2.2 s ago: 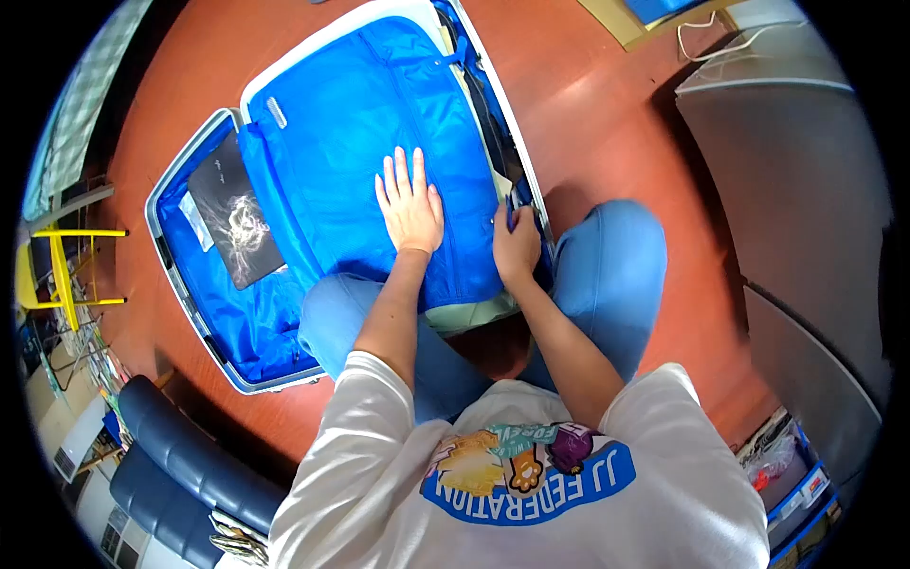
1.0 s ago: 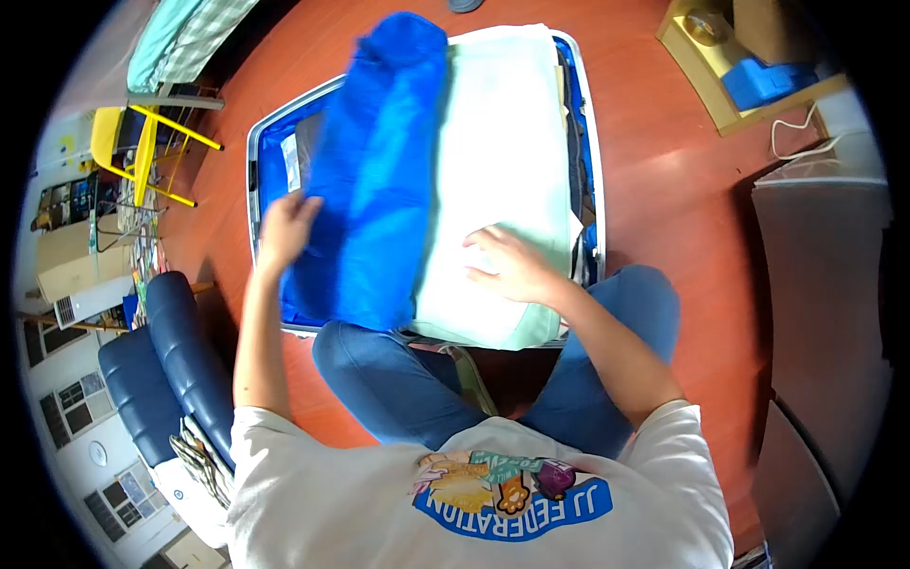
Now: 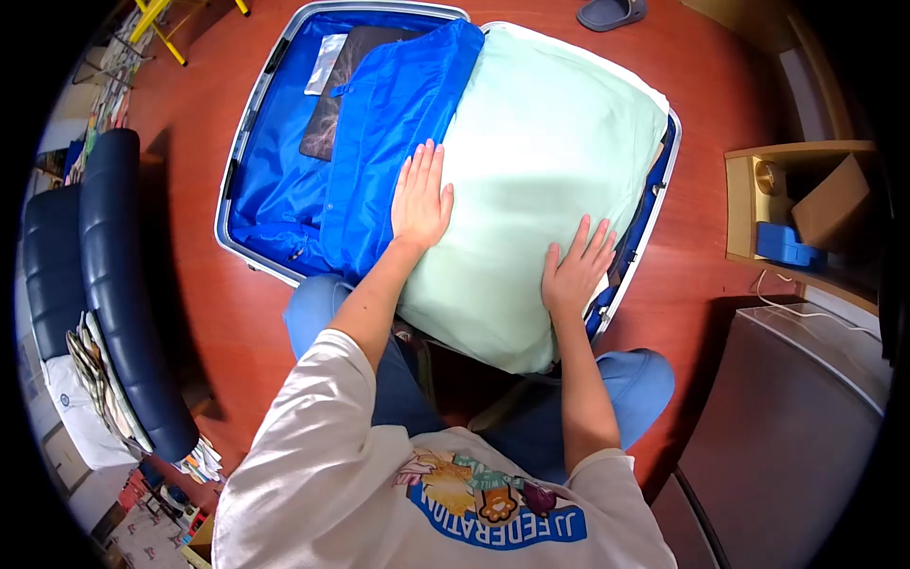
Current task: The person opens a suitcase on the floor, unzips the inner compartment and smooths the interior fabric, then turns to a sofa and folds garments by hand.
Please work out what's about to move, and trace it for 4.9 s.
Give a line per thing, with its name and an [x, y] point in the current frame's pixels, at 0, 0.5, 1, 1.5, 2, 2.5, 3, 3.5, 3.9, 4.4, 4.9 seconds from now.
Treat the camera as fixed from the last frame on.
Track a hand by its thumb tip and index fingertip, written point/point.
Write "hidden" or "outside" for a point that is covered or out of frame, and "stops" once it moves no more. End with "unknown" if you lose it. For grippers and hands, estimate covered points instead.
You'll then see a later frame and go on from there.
left hand: [448, 185]/[438, 147] [445, 180]/[431, 167] [522, 207]/[524, 187] [558, 264]/[565, 257] [580, 271]/[581, 246] [524, 205]/[531, 199] [504, 192]/[513, 190] [573, 258]/[585, 255] [532, 191]/[535, 146] [521, 193]/[519, 150] [521, 195]/[520, 151]

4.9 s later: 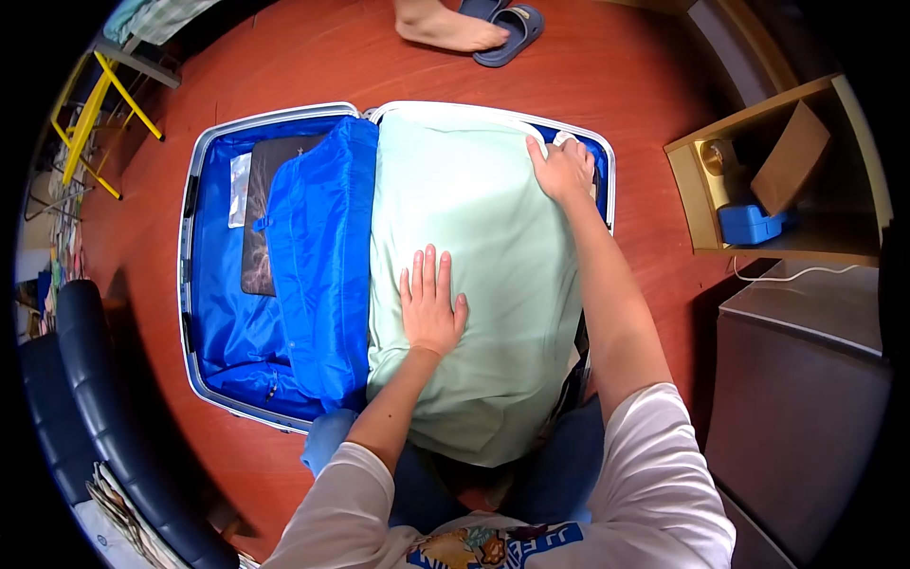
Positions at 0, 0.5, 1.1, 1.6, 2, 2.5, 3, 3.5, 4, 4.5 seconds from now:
folded mint-green garment: [475, 282] [473, 273] [461, 266] [454, 263] [443, 264] [444, 268] [441, 276] [466, 295] [477, 323] [485, 327]
right hand: [529, 142]/[552, 153] [550, 139]/[580, 154] [479, 129]/[491, 127] [461, 128]/[479, 122] [410, 132]/[432, 115] [455, 139]/[472, 120] [570, 166]/[588, 156] [532, 224]/[564, 197] [549, 238]/[562, 206] [547, 342]/[574, 315]

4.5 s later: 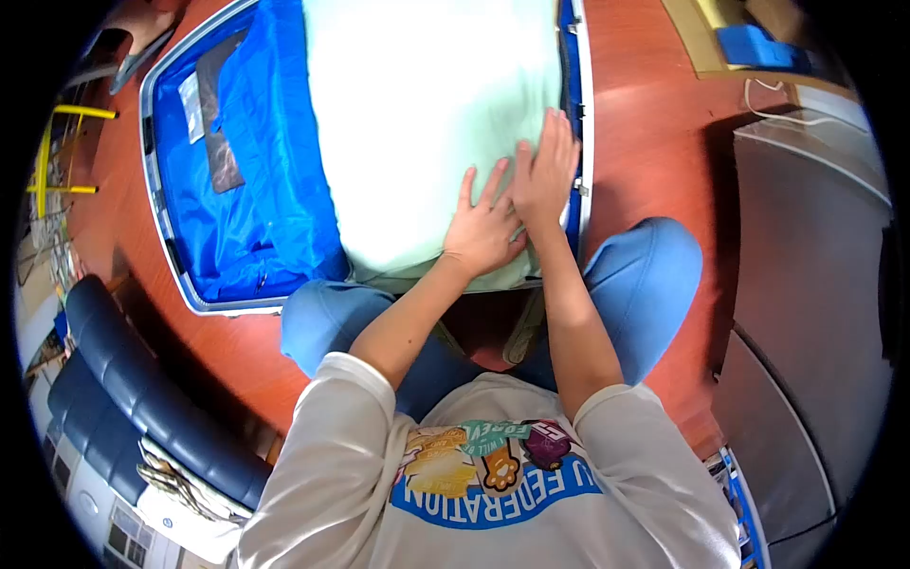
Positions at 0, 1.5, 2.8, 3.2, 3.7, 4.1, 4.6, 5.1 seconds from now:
left hand: [524, 231]/[530, 192] [472, 260]/[493, 216] [379, 267]/[395, 216] [368, 298]/[367, 288] [400, 292]/[389, 297] [404, 294]/[389, 297] [412, 301]/[395, 295] [422, 298]/[398, 297]
right hand: [525, 137]/[551, 105] [498, 263]/[490, 198] [494, 270]/[480, 203] stops

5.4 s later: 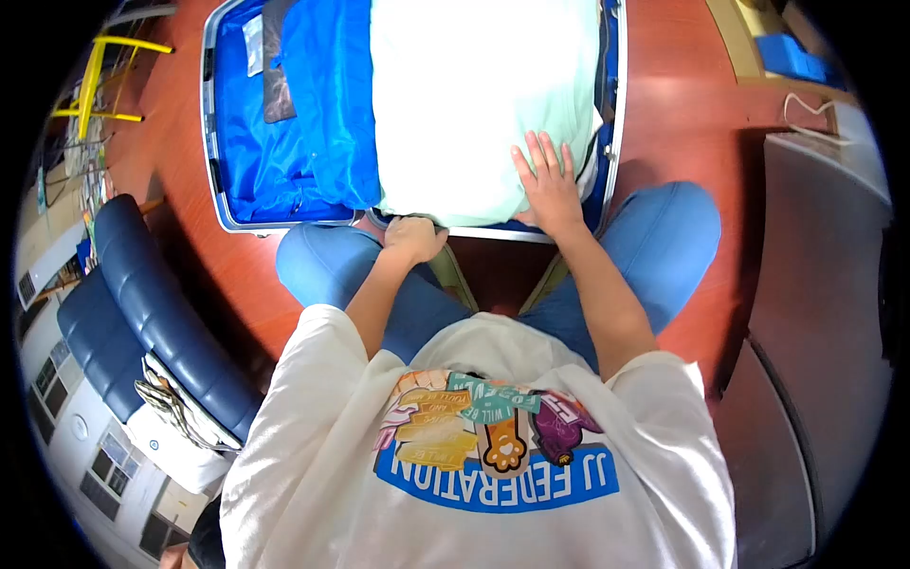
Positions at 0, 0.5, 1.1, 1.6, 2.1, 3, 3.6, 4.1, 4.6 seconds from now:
folded mint-green garment: [486, 85] [479, 51] [480, 49] [475, 40] [472, 41] [458, 39] [456, 40] [456, 42] [467, 37]
left hand: [441, 229]/[422, 234] [428, 129]/[398, 99] [430, 126]/[405, 94] stops
right hand: [520, 218]/[513, 150] [517, 216]/[511, 147] [526, 85]/[564, 44] [558, 29]/[590, 7] outside outside outside outside outside

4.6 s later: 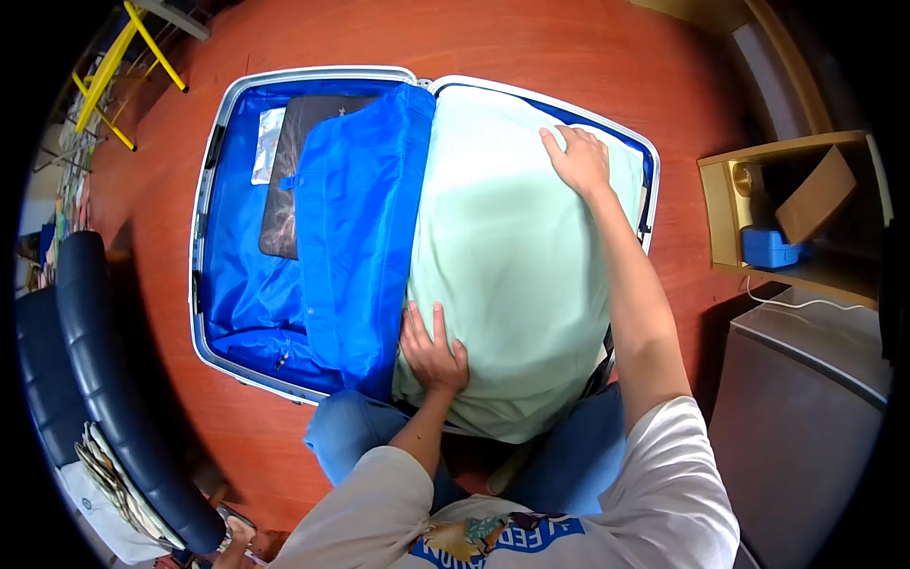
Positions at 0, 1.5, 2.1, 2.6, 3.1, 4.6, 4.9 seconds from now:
folded mint-green garment: [512, 256] [509, 314] [516, 328] [524, 302] [524, 281] stops
left hand: [456, 341]/[436, 304] [458, 340]/[439, 309] [511, 438]/[553, 400] [511, 420]/[539, 407] [509, 422]/[547, 405] [439, 312]/[400, 305] [445, 331]/[403, 336]
right hand: [545, 134]/[559, 127] [559, 415]/[573, 403] [547, 405]/[555, 392] [558, 380]/[605, 360] [562, 348]/[607, 329] [583, 344]/[610, 327] [582, 343]/[610, 327]

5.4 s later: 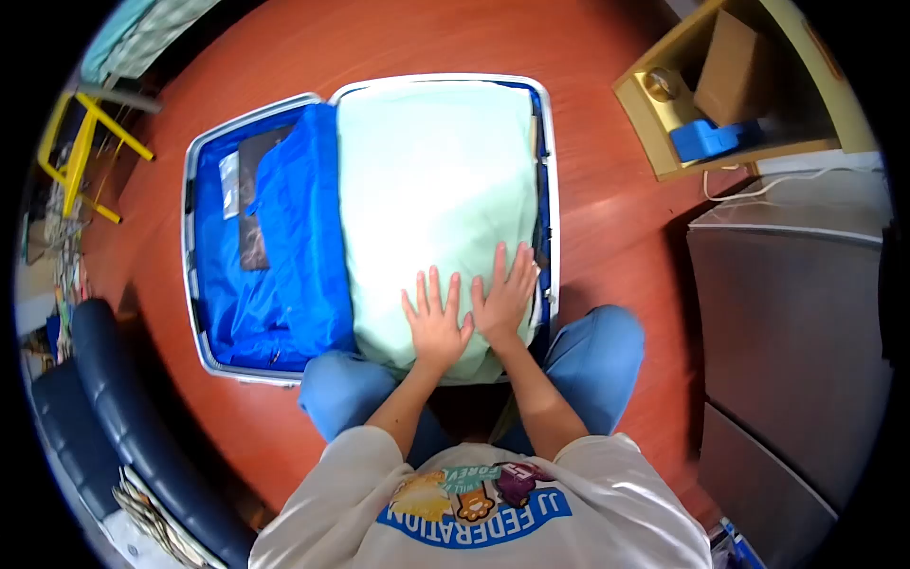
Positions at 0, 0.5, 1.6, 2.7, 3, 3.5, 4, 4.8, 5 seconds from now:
folded mint-green garment: [439, 223] [453, 183] [357, 268] stops
left hand: [475, 311]/[463, 270] [471, 303]/[460, 266] outside outside outside outside outside outside [141, 536]/[141, 529]
right hand: [485, 272]/[511, 240] [485, 270]/[508, 237] [631, 520]/[631, 510] outside outside [195, 549]/[201, 530] [86, 452]/[91, 449] [97, 480]/[97, 472] [113, 497]/[113, 491]

